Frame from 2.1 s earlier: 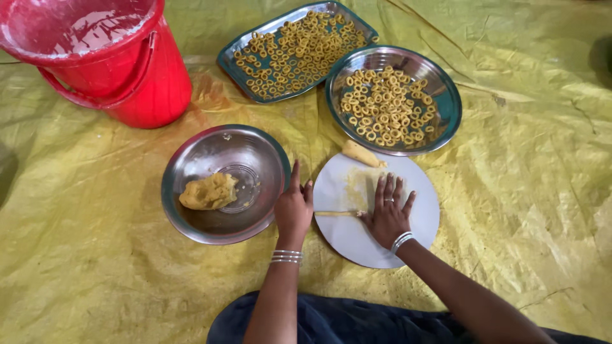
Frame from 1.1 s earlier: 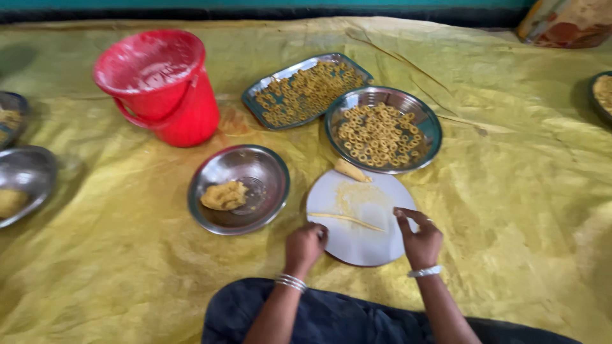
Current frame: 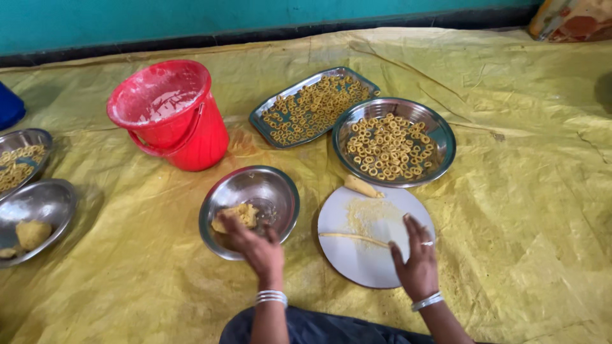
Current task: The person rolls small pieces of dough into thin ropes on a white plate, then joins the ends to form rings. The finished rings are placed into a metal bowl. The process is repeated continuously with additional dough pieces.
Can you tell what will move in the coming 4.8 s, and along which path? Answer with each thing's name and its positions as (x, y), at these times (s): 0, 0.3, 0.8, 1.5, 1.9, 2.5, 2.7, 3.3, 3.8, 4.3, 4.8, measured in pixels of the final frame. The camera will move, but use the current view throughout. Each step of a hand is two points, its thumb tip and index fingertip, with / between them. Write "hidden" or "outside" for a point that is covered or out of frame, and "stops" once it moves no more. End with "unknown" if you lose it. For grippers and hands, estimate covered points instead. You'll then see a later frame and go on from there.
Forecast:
thin dough rope: (356, 237) (348, 241) (347, 225) (348, 220) (350, 219) (350, 229) (349, 222) (348, 221) (348, 215) (346, 219) (351, 225)
left hand: (265, 225)/(228, 213) (303, 223)/(289, 197) (287, 216)/(271, 190) (289, 223)/(287, 204) (288, 222)/(287, 202) (286, 220)/(281, 198) (285, 221)/(281, 199) (280, 218)/(272, 195) (241, 206)/(224, 190) (271, 213)/(258, 184) (229, 210)/(183, 212)
right hand: (388, 245)/(403, 219) (335, 275)/(353, 242) (335, 248)/(349, 218) (308, 241)/(324, 212) (308, 235)/(325, 208) (310, 254)/(324, 224) (311, 245)/(327, 215) (315, 240)/(336, 212) (325, 241)/(344, 214) (325, 250)/(345, 221) (328, 256)/(349, 227)

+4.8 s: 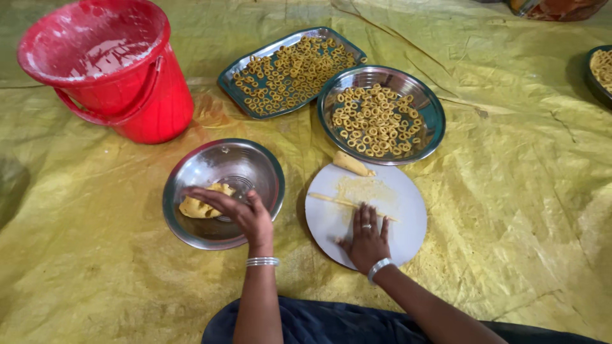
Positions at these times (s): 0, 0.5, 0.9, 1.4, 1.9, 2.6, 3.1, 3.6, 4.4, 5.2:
thin dough rope: (351, 204) (341, 209) (347, 216) (349, 213) (345, 217) (348, 207) (342, 218) (336, 218) (334, 221) (340, 220)
left hand: (245, 189)/(190, 191) (254, 187)/(212, 177) (261, 189)/(221, 177) (263, 188)/(230, 173) (361, 232)/(365, 241) (356, 214)/(351, 201) (353, 222)/(355, 222) (352, 227)/(355, 228) (351, 237)/(353, 235) (364, 243)/(361, 240)
right hand: (338, 237)/(360, 207) (336, 237)/(360, 207) (342, 251)/(361, 218) (375, 236)/(389, 209) (379, 229)/(383, 225) (366, 233)/(365, 225) (375, 225)/(375, 218) (362, 235)/(364, 223) (364, 240)/(362, 236) (399, 225)/(396, 225)

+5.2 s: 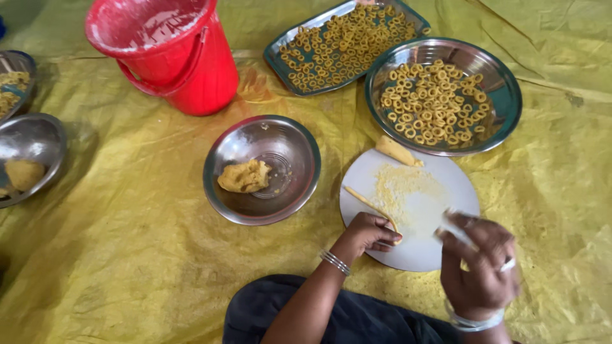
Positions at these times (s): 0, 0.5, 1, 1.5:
right hand: (433, 226)/(429, 226) (413, 230)/(390, 220) (406, 225)/(397, 221) (424, 222)/(418, 209)

